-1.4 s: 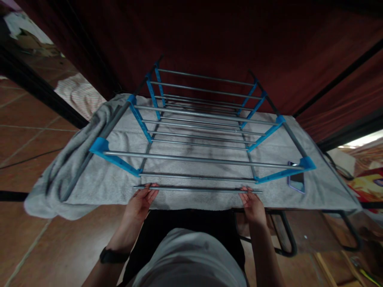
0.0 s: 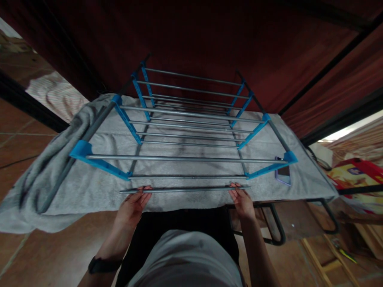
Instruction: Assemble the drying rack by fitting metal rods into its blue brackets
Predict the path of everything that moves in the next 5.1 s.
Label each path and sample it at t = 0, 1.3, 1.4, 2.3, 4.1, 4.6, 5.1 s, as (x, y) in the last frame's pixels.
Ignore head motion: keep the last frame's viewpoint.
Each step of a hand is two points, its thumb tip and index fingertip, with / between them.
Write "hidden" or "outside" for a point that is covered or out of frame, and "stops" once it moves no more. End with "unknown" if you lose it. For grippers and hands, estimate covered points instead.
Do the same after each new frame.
long silver metal rod: (190, 189) (189, 189) (189, 189) (189, 189) (187, 189) (190, 189) (198, 186)
left hand: (143, 194)/(142, 189) (142, 190)/(141, 190) (142, 191)/(142, 189) (145, 192)/(144, 188) (137, 191)/(140, 184) (134, 192)/(138, 187) (131, 191)/(128, 185)

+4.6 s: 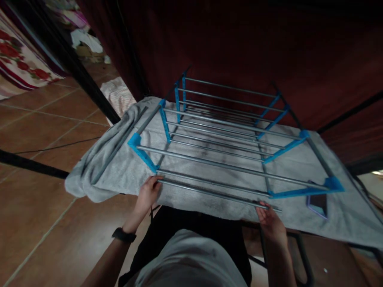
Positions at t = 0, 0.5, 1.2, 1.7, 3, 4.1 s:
long silver metal rod: (208, 193) (216, 191) (218, 190) (215, 191) (209, 192) (209, 192)
left hand: (160, 183)/(162, 180) (157, 182)/(156, 176) (153, 183)/(154, 176) (158, 183)/(157, 177) (172, 187)/(175, 184) (174, 186)/(176, 183)
right hand: (260, 208)/(259, 201) (267, 202)/(266, 203) (272, 202)/(272, 206) (273, 203)/(273, 208) (263, 201)/(258, 202) (263, 201)/(260, 201)

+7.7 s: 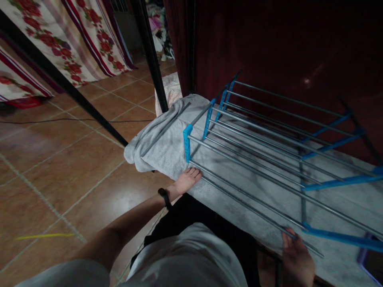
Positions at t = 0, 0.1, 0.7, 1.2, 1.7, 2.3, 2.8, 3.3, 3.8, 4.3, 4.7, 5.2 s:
long silver metal rod: (239, 200) (240, 201) (240, 202) (241, 201) (244, 201) (239, 200) (235, 199) (231, 198) (228, 198) (222, 193) (205, 181) (202, 150)
left hand: (196, 178)/(201, 175) (196, 178)/(201, 175) (196, 178)/(204, 176) (195, 176)/(201, 173) (196, 174)/(197, 170) (197, 174)/(198, 171) (208, 184)/(206, 182) (218, 192)/(215, 190) (222, 198)/(220, 193) (226, 200)/(224, 194) (235, 205)/(233, 195) (229, 188)/(227, 168)

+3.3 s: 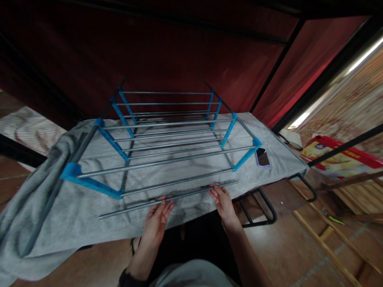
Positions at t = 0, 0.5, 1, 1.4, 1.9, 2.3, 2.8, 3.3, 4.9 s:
long silver metal rod: (180, 196) (177, 199) (167, 201) (139, 207) (107, 182) (164, 138) (190, 195) (186, 204) (181, 193)
left hand: (166, 202)/(162, 203) (171, 204)/(168, 202) (171, 203)/(170, 200) (174, 203)/(173, 195) (149, 198)/(143, 181) (163, 197)/(165, 180) (186, 206)/(186, 198) (183, 211)/(183, 202) (120, 207)/(119, 205)
right hand: (215, 187)/(217, 187) (213, 188)/(216, 191) (211, 189)/(214, 193) (202, 193)/(204, 195) (197, 202)/(194, 210) (199, 201)/(198, 200) (222, 188)/(220, 186) (235, 181)/(234, 180) unknown

